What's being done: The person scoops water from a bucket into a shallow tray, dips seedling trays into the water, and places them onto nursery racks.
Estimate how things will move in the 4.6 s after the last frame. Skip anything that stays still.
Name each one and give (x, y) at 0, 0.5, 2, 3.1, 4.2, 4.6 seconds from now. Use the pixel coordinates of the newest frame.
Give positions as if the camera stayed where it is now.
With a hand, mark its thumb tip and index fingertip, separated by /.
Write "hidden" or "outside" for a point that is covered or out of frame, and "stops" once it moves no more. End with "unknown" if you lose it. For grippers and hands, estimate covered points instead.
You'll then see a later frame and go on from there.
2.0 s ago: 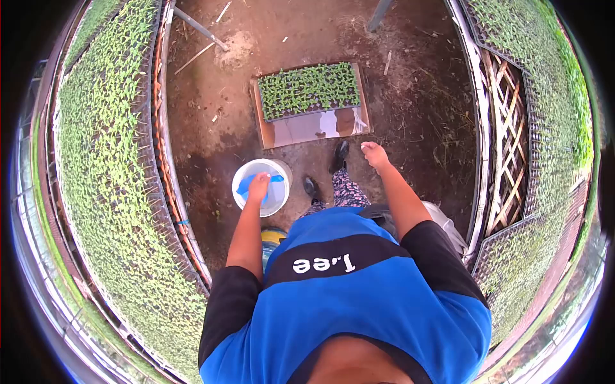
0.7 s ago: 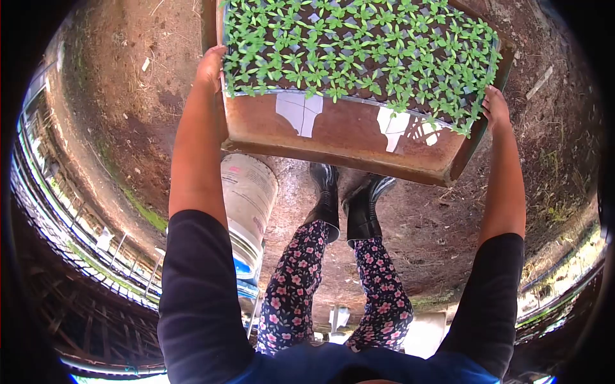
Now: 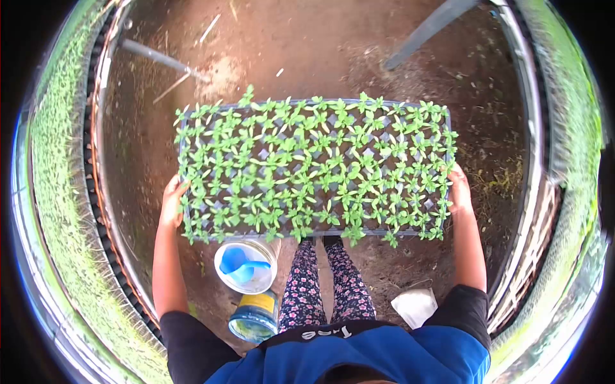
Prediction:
black tray of green seedlings: (315, 168) (370, 221) outside outside outside outside
left hand: (191, 181)/(194, 177) (285, 186)/(274, 188) outside outside outside outside
right hand: (441, 169)/(443, 168) (420, 245)/(424, 249) outside outside outside outside

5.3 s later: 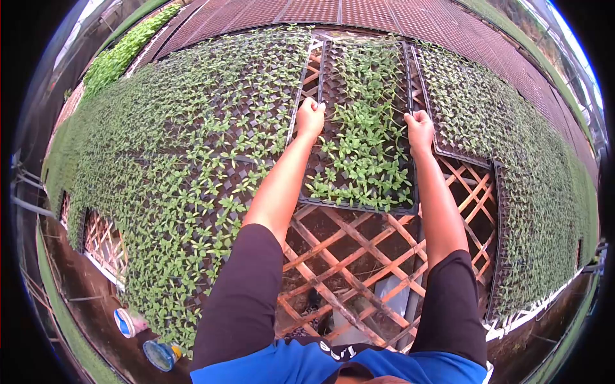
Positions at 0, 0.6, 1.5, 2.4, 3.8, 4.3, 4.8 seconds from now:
black tray of green seedlings: (364, 120) (345, 100) (337, 101) (337, 101) hidden hidden hidden
left hand: (323, 106)/(315, 112) (301, 93)/(296, 91) (356, 313)/(357, 303) outside (154, 375)/(157, 376) (122, 344)/(125, 345) (125, 340)/(128, 341)
right hand: (406, 115)/(411, 123) (388, 107)/(390, 108) (362, 300)/(361, 291) outside (97, 330)/(98, 328) (90, 313)/(92, 312) (90, 302)/(90, 302)

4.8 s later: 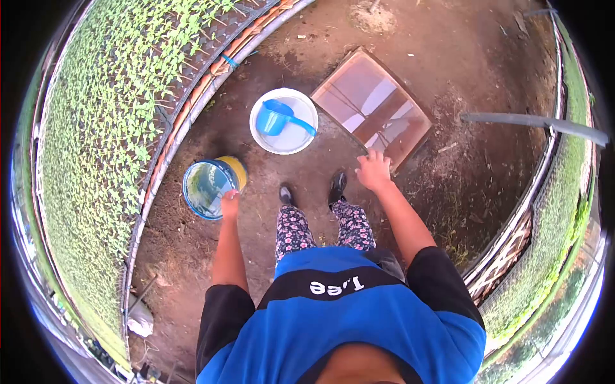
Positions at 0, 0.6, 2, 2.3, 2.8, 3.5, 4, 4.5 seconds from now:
blue plastic water scoop: (277, 118) (271, 124) (294, 122) (296, 112) (299, 115) (304, 118) (300, 131) hidden
left hand: (237, 192)/(235, 190) (253, 137)/(250, 138) (250, 142)/(248, 140) (250, 142)/(248, 141) (250, 142)/(249, 140) (248, 138)/(249, 138) stops
right hand: (356, 165)/(357, 155) (289, 117)/(294, 126) (288, 136)/(288, 133) (290, 124)/(290, 121) (299, 137)/(299, 134) (297, 127)/(298, 125) (289, 140)/(289, 139) (293, 131)/(295, 130)

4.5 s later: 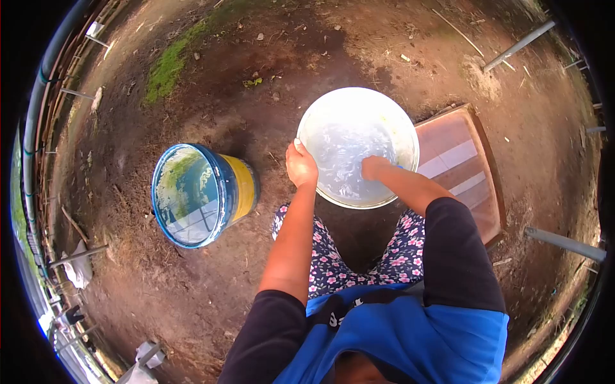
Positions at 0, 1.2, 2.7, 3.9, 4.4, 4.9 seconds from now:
blue plastic water scoop: hidden (375, 140) (473, 219) (360, 136) (359, 145) (345, 147)
right hand: (365, 170)/(369, 170) (403, 157)/(404, 173) (466, 231)/(466, 238) (387, 166)/(389, 152) (360, 167)/(366, 170) (354, 152)/(356, 162)

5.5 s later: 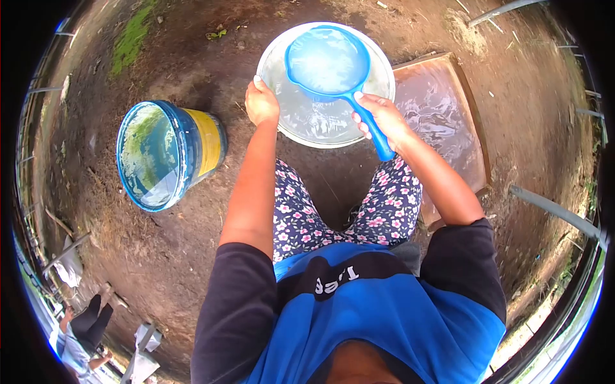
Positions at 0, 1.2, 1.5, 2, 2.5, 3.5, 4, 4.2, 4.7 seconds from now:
blue plastic water scoop: (331, 67) (453, 154) (460, 161) (482, 135) (347, 75) (326, 82) (314, 78) (311, 70) (395, 72)
left hand: (257, 78)/(258, 84) (259, 77)/(260, 81) (261, 76)/(260, 82) (258, 77)/(260, 82) (262, 89)/(256, 90) (275, 124)/(258, 109) (276, 120)/(254, 102) (274, 119)/(253, 100) (268, 122)/(250, 104)
right hand: (358, 96)/(354, 105) (449, 168)/(446, 173) (449, 174)/(452, 180) (459, 161)/(469, 161) (399, 115)/(395, 100) (332, 102)/(337, 102) (328, 89)/(331, 106) (333, 86)/(333, 104) (429, 112)/(414, 127)

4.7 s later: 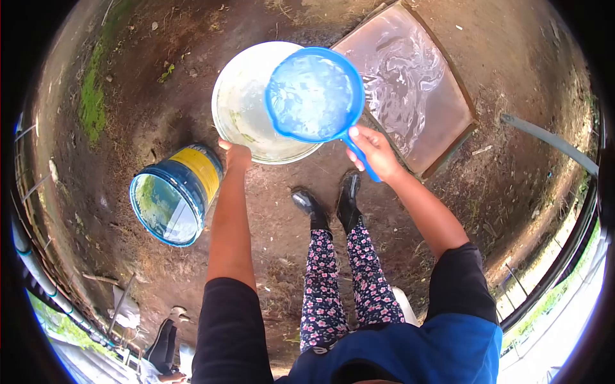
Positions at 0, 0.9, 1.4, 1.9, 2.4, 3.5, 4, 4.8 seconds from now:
blue plastic water scoop: (317, 98) (434, 145) (486, 160) (293, 170) (265, 246) hidden hidden hidden
left hand: (241, 149)/(221, 139) (245, 146)/(219, 143) (316, 202)/(294, 189) (277, 320)/(269, 310) (279, 381)/(276, 374) (252, 377)/(255, 373) outside outside
right hand: (354, 129)/(347, 142) (427, 159)/(429, 165) (455, 185)/(465, 183) (332, 203)/(337, 185) (371, 263)/(380, 242) outside (162, 383)/(161, 381) outside

